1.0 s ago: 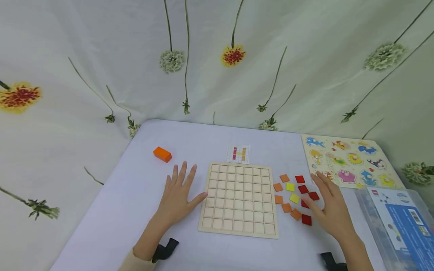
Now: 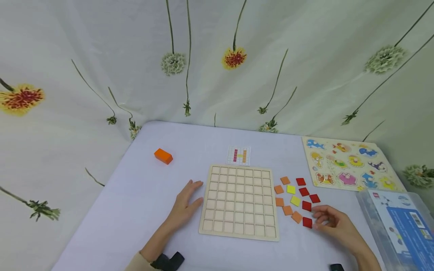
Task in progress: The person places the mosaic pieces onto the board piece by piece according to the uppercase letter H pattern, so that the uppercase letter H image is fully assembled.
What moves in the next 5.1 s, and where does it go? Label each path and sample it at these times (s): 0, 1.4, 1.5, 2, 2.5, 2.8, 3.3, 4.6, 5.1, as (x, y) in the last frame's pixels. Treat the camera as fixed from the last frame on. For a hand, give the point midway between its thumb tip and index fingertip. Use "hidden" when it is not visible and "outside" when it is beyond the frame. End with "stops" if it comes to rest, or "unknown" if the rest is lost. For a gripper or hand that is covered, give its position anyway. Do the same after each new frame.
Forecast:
red square mosaic tile: (307, 222) (307, 222) (307, 222) (310, 216) (301, 186) (285, 171) (257, 166) (231, 179) (231, 179)
right hand: (302, 215) (298, 221) (298, 221) (300, 215) (293, 186) (277, 173) (250, 167) (224, 180) (228, 179)

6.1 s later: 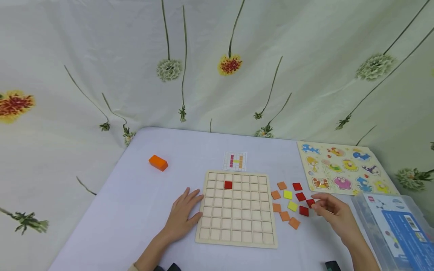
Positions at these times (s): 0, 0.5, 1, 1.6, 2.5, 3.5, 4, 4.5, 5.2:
red square mosaic tile: (304, 211) (304, 211) (304, 211) (305, 211) (302, 199) (250, 182) (233, 186) (228, 192) (228, 194)
right hand: (303, 198) (302, 207) (297, 210) (298, 211) (294, 200) (243, 183) (227, 188) (221, 193) (229, 192)

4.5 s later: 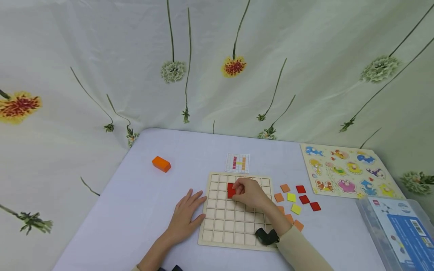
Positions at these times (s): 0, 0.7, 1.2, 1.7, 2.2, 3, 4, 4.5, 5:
red square mosaic tile: (315, 206) (315, 206) (315, 206) (315, 206) (315, 206) (315, 206) (316, 199) (290, 190) (255, 192)
right hand: (224, 194) (232, 194) (281, 192) (316, 195) (310, 200) (306, 205) (307, 200) (282, 192) (247, 194)

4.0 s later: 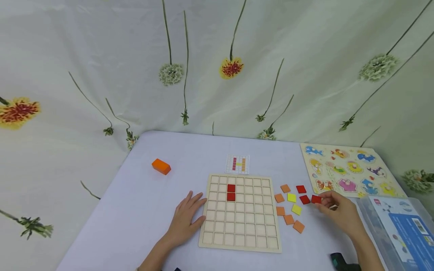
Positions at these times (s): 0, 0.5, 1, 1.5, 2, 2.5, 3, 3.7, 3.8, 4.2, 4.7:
red square mosaic tile: (316, 199) (290, 190) (255, 193) (234, 201) (231, 205) stops
right hand: (308, 200) (282, 192) (247, 195) (227, 203) (225, 206) (224, 208) (227, 206) (289, 186) (297, 184) (308, 183) (302, 189)

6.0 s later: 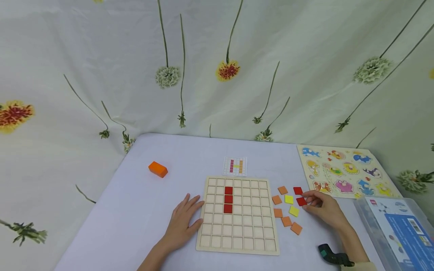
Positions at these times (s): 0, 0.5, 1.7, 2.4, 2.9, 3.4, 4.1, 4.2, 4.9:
red square mosaic tile: (302, 201) (301, 201) (306, 193) (280, 187) (251, 195) (233, 211) (227, 218) stops
right hand: (294, 201) (293, 201) (298, 194) (272, 188) (245, 197) (226, 212) (221, 219) (221, 219) (230, 213)

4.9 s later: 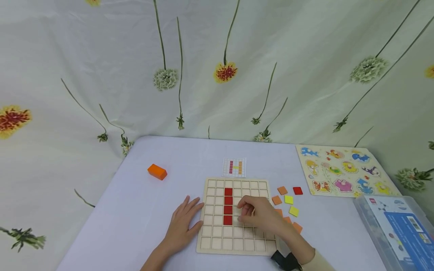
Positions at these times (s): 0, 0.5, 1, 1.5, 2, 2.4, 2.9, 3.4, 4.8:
red square mosaic tile: (298, 190) (298, 190) (298, 190) (298, 190) (298, 190) (298, 190) (298, 191) (298, 192) (268, 201)
right hand: (230, 214) (269, 190) (294, 182) (296, 185) (294, 191) (292, 191) (290, 192) (291, 194) (261, 203)

